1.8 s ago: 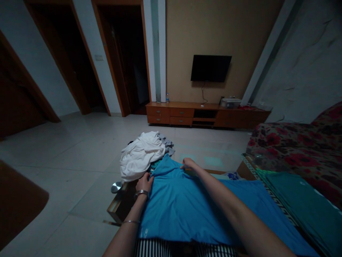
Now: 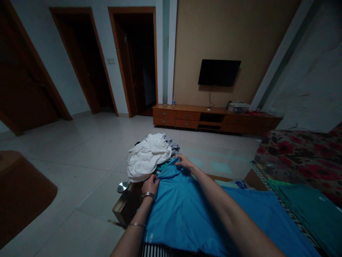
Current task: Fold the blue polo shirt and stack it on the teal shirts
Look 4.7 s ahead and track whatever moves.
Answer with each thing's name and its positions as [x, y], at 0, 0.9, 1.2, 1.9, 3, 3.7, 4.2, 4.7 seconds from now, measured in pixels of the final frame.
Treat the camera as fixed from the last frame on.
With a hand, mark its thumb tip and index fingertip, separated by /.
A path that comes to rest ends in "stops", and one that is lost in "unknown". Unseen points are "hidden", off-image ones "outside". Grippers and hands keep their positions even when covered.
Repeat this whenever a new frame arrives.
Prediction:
blue polo shirt: [203, 218] [202, 216] [204, 217] [210, 215] [227, 220] [221, 220] stops
left hand: [159, 179]/[157, 180] [158, 181]/[158, 178] [159, 180]/[158, 179] [177, 197]/[180, 190] [158, 203]/[160, 190] [190, 197]/[192, 181] [204, 201]/[203, 199] [192, 194]/[193, 189]
right hand: [176, 165]/[174, 159] [174, 158]/[172, 154] [175, 157]/[173, 153] [177, 158]/[173, 152] [199, 199]/[195, 198] [202, 182]/[196, 178] [199, 180]/[196, 179] [201, 181]/[199, 180]

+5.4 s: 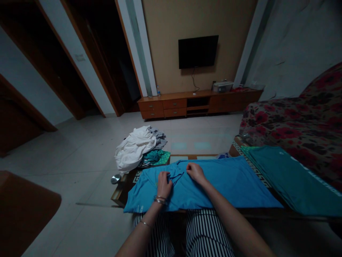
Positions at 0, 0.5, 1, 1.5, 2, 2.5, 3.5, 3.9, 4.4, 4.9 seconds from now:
blue polo shirt: [200, 187] [203, 185] [202, 187] [201, 185] [202, 184] [203, 182] [193, 184] stops
left hand: [169, 181]/[171, 175] [173, 181]/[172, 177] [159, 180]/[161, 176] [143, 173]/[145, 169] [141, 170]/[139, 171] [140, 185]/[136, 188] [134, 186]/[129, 189] [134, 186]/[127, 190] [134, 188]/[127, 185] [187, 170]/[184, 162]
right hand: [188, 170]/[186, 170] [185, 171]/[182, 170] [173, 165]/[178, 164] [176, 165]/[174, 161] [177, 163]/[177, 158] [176, 163]/[175, 159] [261, 182]/[268, 185] [260, 183]/[267, 188] [261, 183]/[271, 186] [231, 163]/[231, 158]

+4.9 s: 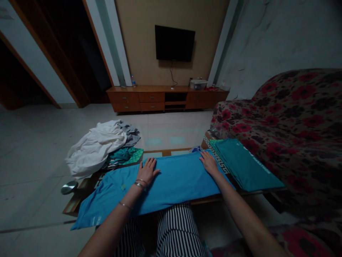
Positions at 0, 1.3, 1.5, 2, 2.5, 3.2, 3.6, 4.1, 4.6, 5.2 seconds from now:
blue polo shirt: [163, 183] [163, 183] [156, 191] [140, 202] [132, 204] [144, 195] [152, 189] [154, 188] [166, 178] [166, 178]
left hand: [159, 168]/[157, 160] [140, 171]/[140, 163] [99, 190]/[99, 184] [76, 239]/[77, 236] [76, 238]/[74, 243] [63, 219]/[69, 212] [72, 209]/[75, 209] [70, 210]/[73, 208] [95, 209]/[93, 196] [142, 171]/[142, 162]
right hand: [201, 157]/[200, 152] [190, 158]/[191, 152] [176, 164]/[175, 160] [85, 204]/[82, 204] [86, 211]/[79, 214] [97, 188]/[95, 190] [98, 190]/[97, 192] [96, 190]/[95, 192] [96, 191]/[97, 182] [199, 154]/[199, 149]

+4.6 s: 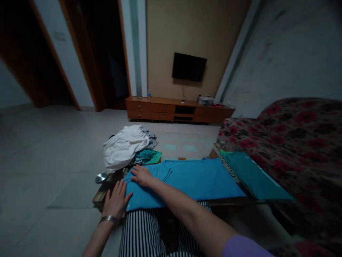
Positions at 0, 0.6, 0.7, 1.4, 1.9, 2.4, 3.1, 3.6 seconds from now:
blue polo shirt: [186, 181] [186, 181] [186, 181] [195, 170] [197, 173] stops
left hand: [130, 194]/[127, 183] [167, 167]/[166, 160] [166, 168]/[167, 161] [203, 154]/[201, 151] [220, 155]/[220, 154] stops
right hand: [131, 178]/[131, 171] [215, 160]/[214, 156] [217, 160]/[216, 156] [240, 182]/[244, 180] [239, 184]/[241, 182] [239, 185]/[240, 178] [246, 182]/[243, 179] [246, 182]/[243, 179]

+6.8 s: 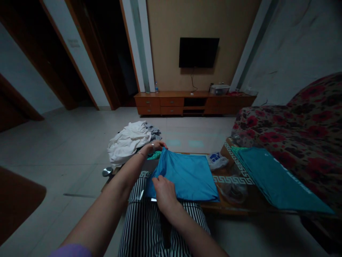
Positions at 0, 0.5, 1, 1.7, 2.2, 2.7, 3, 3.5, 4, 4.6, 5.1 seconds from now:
right hand: [158, 185]/[155, 185] [150, 190]/[147, 189] [166, 203]/[162, 198] [214, 199]/[213, 191] [227, 202]/[222, 200] [220, 201]/[213, 200] [217, 177]/[210, 174] [199, 155]/[199, 156] [202, 159]/[202, 158] [220, 202]/[216, 201] [201, 190]/[196, 182]

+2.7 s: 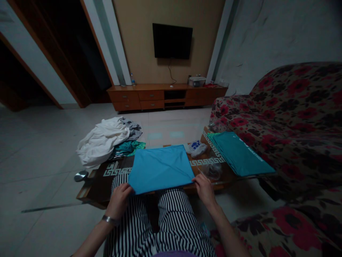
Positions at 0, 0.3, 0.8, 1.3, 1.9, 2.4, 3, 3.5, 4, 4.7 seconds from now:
blue polo shirt: [161, 168] [162, 169] [162, 170] [161, 169] [161, 169] [162, 169] [162, 169] [159, 169] [165, 163] [175, 154]
left hand: [125, 196]/[133, 195] [126, 182]/[128, 181] [129, 178]/[130, 181] [131, 180]/[125, 179] [124, 193]/[125, 188] [145, 185]/[150, 174] [148, 155]/[146, 151] [149, 155]/[151, 151] unknown
right hand: [197, 182]/[192, 182] [194, 162]/[189, 161] [178, 146]/[179, 147] [181, 149]/[181, 148] [197, 183]/[194, 183] [180, 176]/[176, 170] [171, 152]/[171, 147] [170, 152]/[170, 147] [178, 146]/[178, 145] [178, 172]/[177, 174]

